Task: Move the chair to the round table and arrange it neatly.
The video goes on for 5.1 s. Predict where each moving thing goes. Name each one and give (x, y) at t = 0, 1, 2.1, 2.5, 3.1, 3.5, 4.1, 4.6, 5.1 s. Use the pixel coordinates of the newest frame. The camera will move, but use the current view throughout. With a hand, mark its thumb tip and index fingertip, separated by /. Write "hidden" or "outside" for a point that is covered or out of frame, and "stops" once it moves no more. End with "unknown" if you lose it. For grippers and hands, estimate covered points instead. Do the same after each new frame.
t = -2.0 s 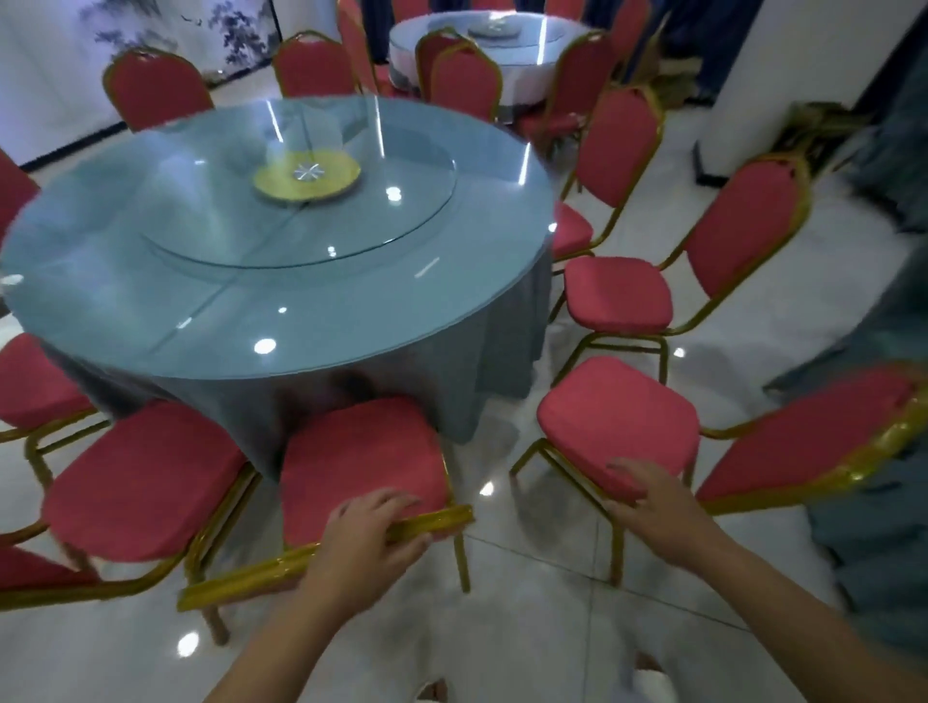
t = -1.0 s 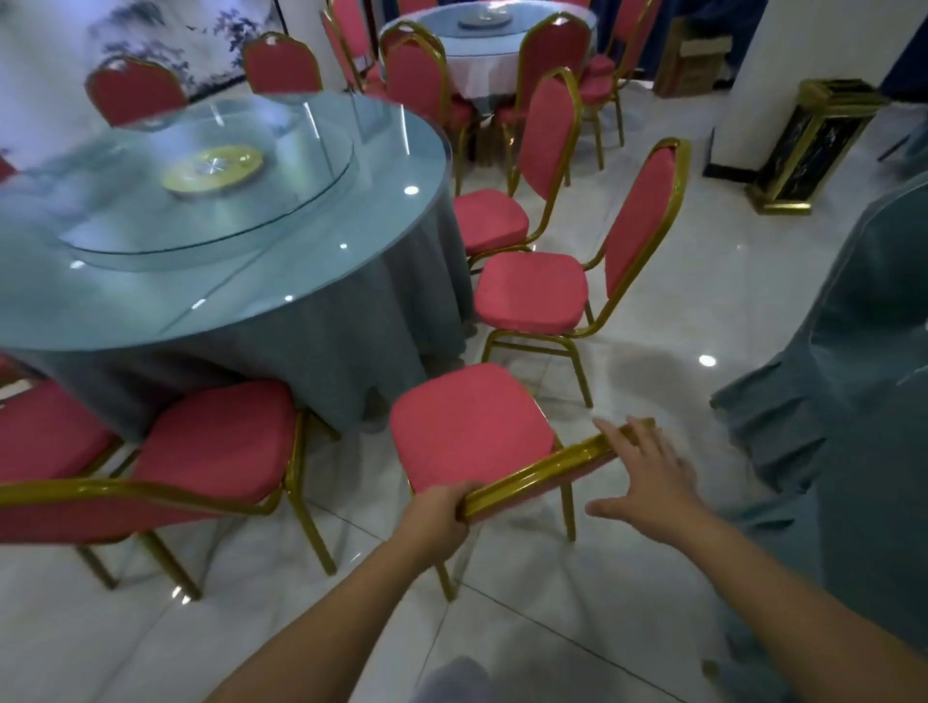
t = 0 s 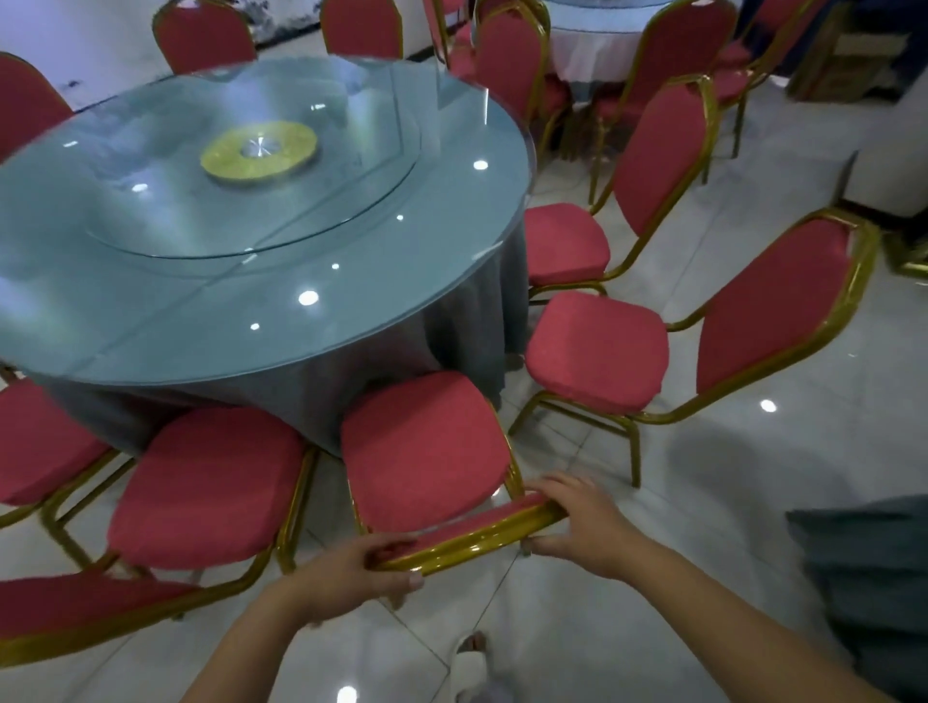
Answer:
red chair with gold frame: (432, 467) (456, 432) stops
red chair with gold frame: (573, 242) (573, 242) (573, 242) (573, 229) (566, 240) (573, 238) (581, 223) (536, 223) (521, 227)
left hand: (427, 582)/(426, 539) (868, 259)/(886, 246) (826, 128)/(814, 118) (751, 134)/(710, 131) (710, 134)/(699, 114) (724, 135)/(705, 129) (721, 120)/(703, 115) (667, 114)/(656, 112) (645, 124)/(622, 126)
right hand: (518, 544)/(517, 487) outside (891, 100)/(878, 89) (793, 87)/(775, 79) (679, 99)/(671, 102) (687, 92)/(685, 96) (705, 85)/(679, 79) (639, 83)/(619, 76) (623, 86)/(603, 81)

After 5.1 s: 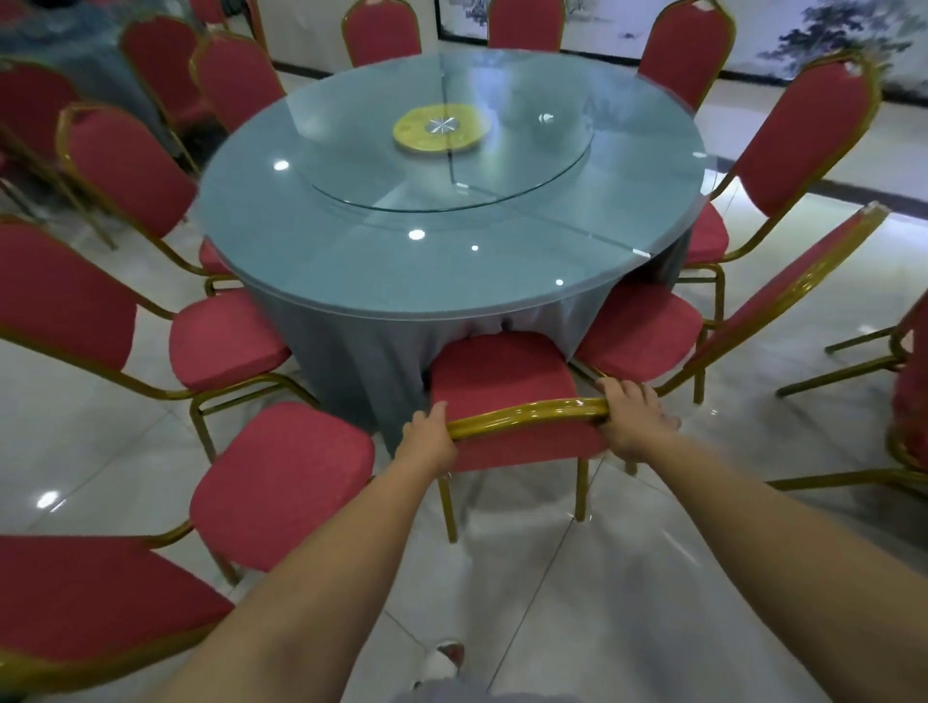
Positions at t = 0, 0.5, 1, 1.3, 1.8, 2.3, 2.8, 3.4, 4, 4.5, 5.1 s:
red chair with gold frame: (273, 490) (273, 490) (273, 490) (257, 501) (267, 455) (260, 436) (241, 440) (242, 421) (220, 427) (116, 425) outside
left hand: (449, 448)/(450, 410) (233, 640)/(197, 575) outside outside (10, 510)/(27, 482) (45, 477)/(61, 473) (52, 478)/(67, 474) (81, 450)/(90, 447) (79, 462)/(91, 454) outside/(8, 447) outside
right hand: (599, 423)/(600, 382) (367, 594)/(362, 520) outside outside (101, 559)/(90, 520) (175, 523)/(161, 515) (134, 530)/(134, 521) (166, 481)/(174, 481) (181, 498)/(182, 499) outside/(4, 439) outside

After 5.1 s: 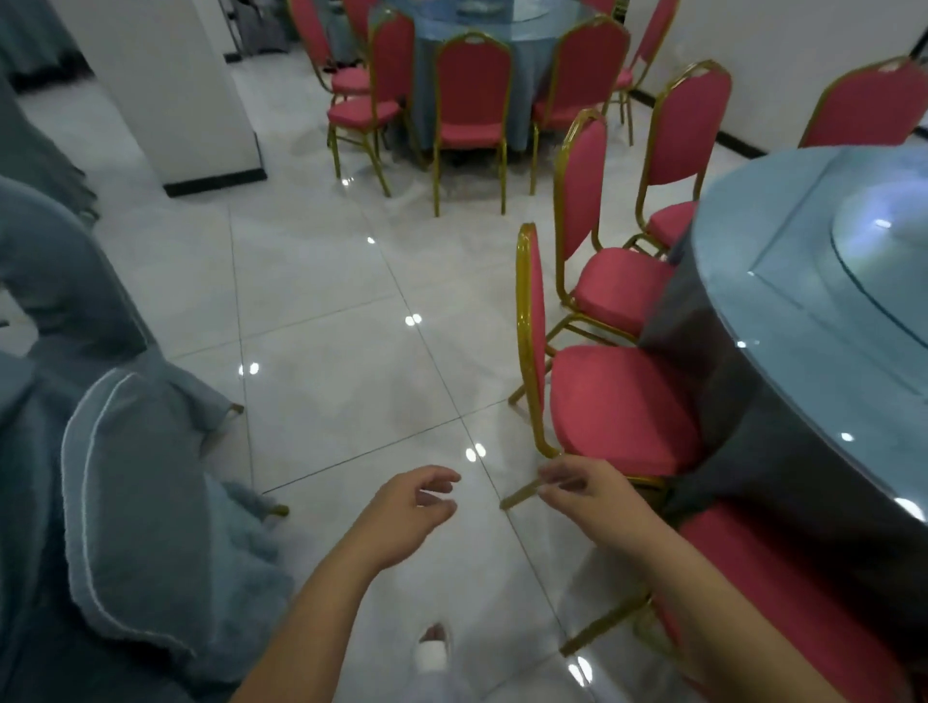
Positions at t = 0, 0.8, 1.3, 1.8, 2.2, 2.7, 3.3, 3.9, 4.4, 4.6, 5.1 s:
red chair with gold frame: (471, 109) (471, 109) (471, 109) (471, 109) (473, 111) (470, 128) (473, 116) stops
red chair with gold frame: (374, 99) (374, 99) (374, 99) (374, 99) (374, 99) (374, 99) (374, 99) (377, 92) (371, 104) (365, 109) (343, 105)
left hand: (454, 503)/(463, 480) (406, 201)/(410, 191) (367, 125)/(368, 116) (418, 62)/(415, 49) (443, 37)/(436, 20) (447, 56)/(454, 59) (446, 46)/(448, 45) (391, 25)/(373, 11) (378, 33)/(379, 34) (362, 34)/(367, 33) (311, 34)/(323, 27)
right hand: (536, 488)/(532, 468) (466, 177)/(464, 171) (441, 109)/(447, 102) (471, 63)/(480, 56) (479, 36)/(488, 22) (484, 50)/(484, 50) (476, 38)/(480, 40) (410, 11)/(409, 1) (399, 18)/(396, 6) (391, 27)/(389, 26) (355, 33)/(355, 34)

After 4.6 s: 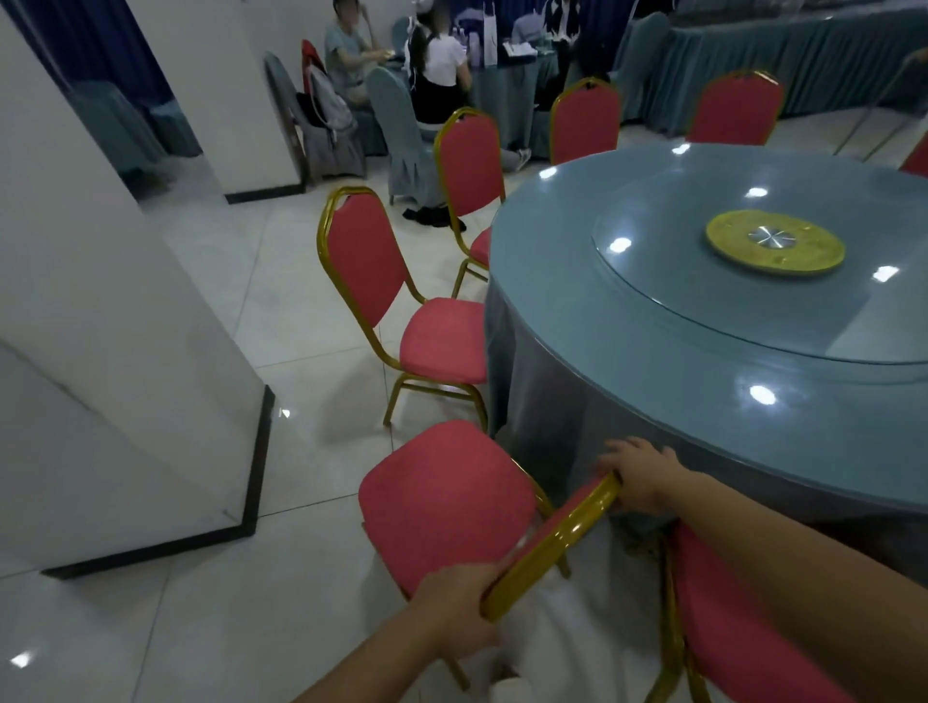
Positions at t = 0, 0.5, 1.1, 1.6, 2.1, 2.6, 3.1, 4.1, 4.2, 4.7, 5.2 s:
red chair with gold frame: (461, 515) (408, 494) (460, 551) (485, 514) (511, 476) (498, 449) stops
left hand: (494, 636)/(515, 589) (285, 590)/(339, 548) (245, 549)/(272, 563) (313, 464)/(312, 475) (359, 420)/(376, 422) (275, 353)/(284, 322) (261, 231)/(274, 209) (360, 200)/(370, 200) (363, 199)/(364, 199) (330, 203)/(334, 205) (355, 204)/(357, 200)
right hand: (606, 508)/(586, 468) (463, 528)/(463, 529) outside/(347, 696) (386, 606)/(375, 597) (380, 480)/(407, 479) (332, 329)/(343, 322) (288, 235)/(312, 226) (328, 213)/(344, 198) (326, 206)/(335, 212) (304, 221)/(308, 224) (337, 221)/(338, 223)

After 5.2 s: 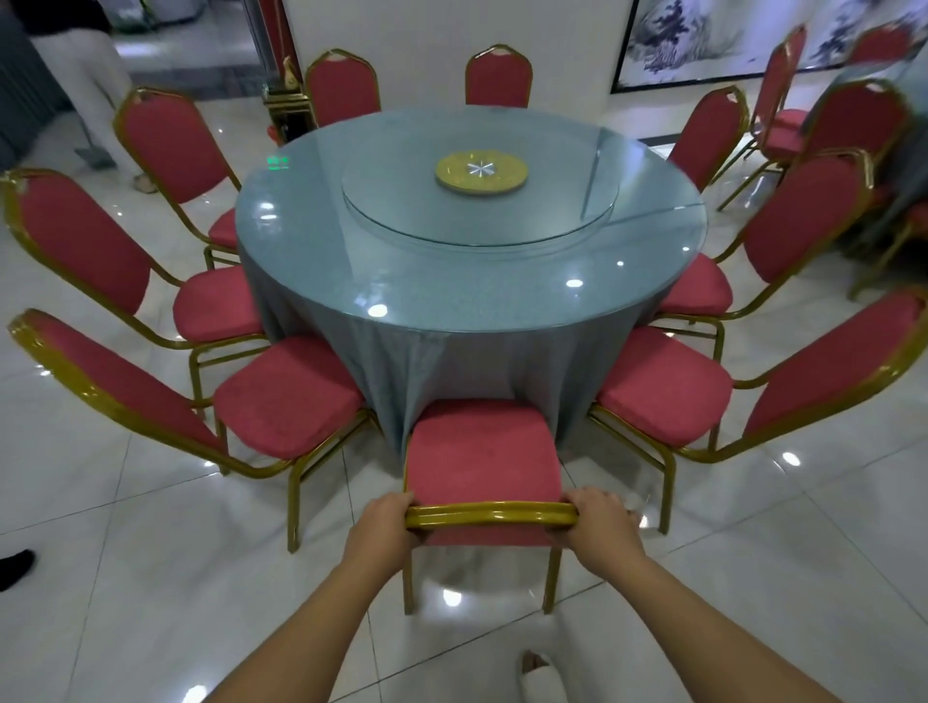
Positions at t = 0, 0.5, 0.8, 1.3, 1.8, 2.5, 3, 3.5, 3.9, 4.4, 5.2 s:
red chair with gold frame: (483, 475) (484, 442) (485, 442) (481, 449) stops
red chair with gold frame: (278, 400) (278, 400) (278, 400) (278, 400) (278, 400) (246, 385) (260, 389) (288, 397) stops
red chair with gold frame: (207, 304) (207, 304) (207, 304) (207, 304) (207, 304) (207, 304) (207, 304) (207, 304) (207, 304) (207, 304) (200, 286)
left hand: (430, 531)/(424, 525) (447, 469)/(453, 460) (441, 479)/(436, 437) (286, 500)/(274, 465) (51, 462)/(64, 436) (20, 353)/(39, 309) (34, 326)/(46, 322) (64, 317)/(84, 313) (16, 252)/(32, 243) outside (52, 191)/(70, 188)
right hand: (547, 527)/(557, 518) (579, 450)/(567, 447) (552, 458)/(559, 447) (371, 449)/(368, 428) (144, 457)/(158, 447) (67, 383)/(66, 375) (77, 377)/(68, 378) (95, 374)/(88, 371) (9, 254)/(38, 250) outside/(16, 218) (23, 227)/(45, 226)

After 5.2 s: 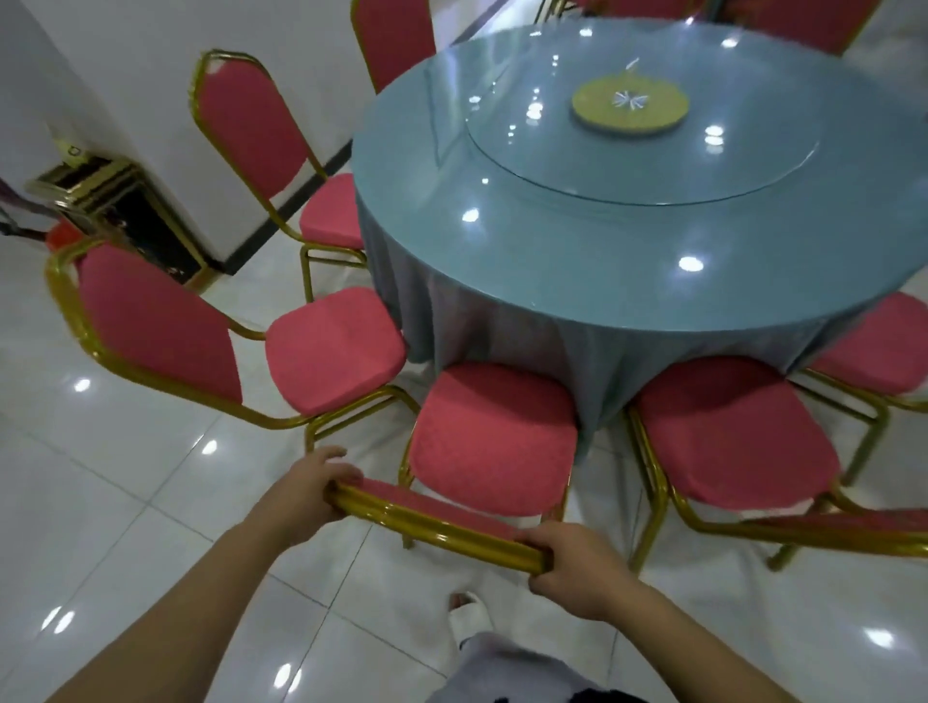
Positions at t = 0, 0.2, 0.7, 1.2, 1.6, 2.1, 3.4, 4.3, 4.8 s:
red chair with gold frame: (486, 452) (497, 438) (502, 418) stops
red chair with gold frame: (319, 354) (319, 354) (319, 354) (319, 354) (319, 354) (293, 341) (333, 313) (345, 292) (349, 299)
left hand: (350, 508)/(363, 476) (376, 480)/(393, 467) (374, 426)/(389, 418) (164, 365)/(186, 327) outside/(16, 276) (72, 272)/(92, 235) (155, 220)/(155, 222) (186, 86)/(172, 66) (202, 103)/(208, 107)
right hand: (534, 579)/(511, 548) (559, 544)/(525, 513) (485, 494)/(499, 464) (209, 393)/(238, 359) (18, 338)/(85, 312) (58, 306)/(94, 280) (154, 260)/(153, 255) (162, 188)/(199, 182) (182, 215)/(196, 210)

